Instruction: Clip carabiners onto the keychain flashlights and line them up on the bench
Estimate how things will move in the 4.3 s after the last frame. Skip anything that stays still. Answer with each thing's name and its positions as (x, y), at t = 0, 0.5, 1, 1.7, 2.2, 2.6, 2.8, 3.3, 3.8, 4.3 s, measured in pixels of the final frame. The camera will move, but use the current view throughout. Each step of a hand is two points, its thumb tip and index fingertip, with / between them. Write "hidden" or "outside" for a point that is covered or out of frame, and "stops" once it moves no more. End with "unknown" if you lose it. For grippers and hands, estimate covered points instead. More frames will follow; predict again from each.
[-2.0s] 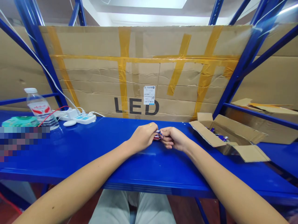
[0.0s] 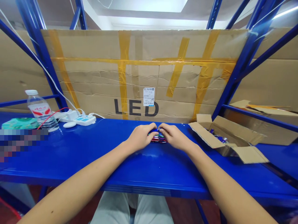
left hand: (156, 132)/(156, 132) (153, 127)/(152, 126) (147, 116)/(151, 122) (141, 114)/(151, 122) (144, 115)/(153, 124) (143, 117)/(153, 124) (140, 115)/(152, 122) (137, 114)/(151, 119) stops
right hand: (159, 130)/(160, 134) (161, 129)/(159, 130) (158, 130)/(154, 128) (157, 133)/(153, 133) (158, 133)/(155, 134) (158, 132)/(155, 132) (158, 132)/(155, 132) (160, 130)/(158, 131) (159, 130)/(159, 131) (160, 129)/(161, 132)

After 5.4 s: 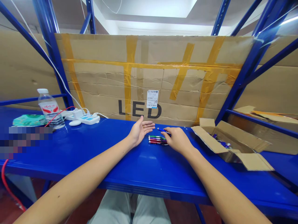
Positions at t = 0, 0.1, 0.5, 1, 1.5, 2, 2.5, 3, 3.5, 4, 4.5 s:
blue keychain flashlight with carabiner: (162, 130) (162, 130) (162, 130) (162, 129) (163, 128) (164, 127) (163, 130) (161, 130) (157, 129) (155, 133) (155, 135)
left hand: (142, 115)/(153, 122) (143, 115)/(153, 121) (143, 116)/(153, 122) (142, 116)/(153, 122) (143, 116)/(153, 122) (143, 116)/(152, 123) (143, 116)/(153, 122) (157, 129)/(157, 128) (153, 129)/(153, 129) (151, 132)/(151, 132) (150, 132)/(151, 135)
right hand: (163, 132)/(163, 134) (163, 132)/(163, 134) (163, 132)/(162, 132) (164, 131)/(161, 129) (164, 130)/(161, 127) (165, 129)/(162, 127) (164, 131)/(161, 129) (161, 132)/(158, 130) (165, 131)/(163, 130) (164, 134)/(160, 134) (164, 132)/(161, 136)

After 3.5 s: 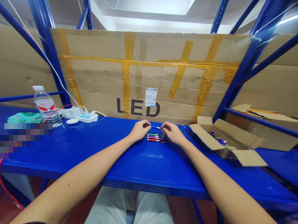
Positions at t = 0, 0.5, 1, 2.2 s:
left hand: (151, 127)/(152, 127) (149, 131)/(150, 130) (149, 130)/(149, 133) (140, 130)/(141, 129)
right hand: (163, 129)/(161, 128) (162, 132)/(159, 132) (162, 130)/(160, 134) (169, 133)/(167, 135)

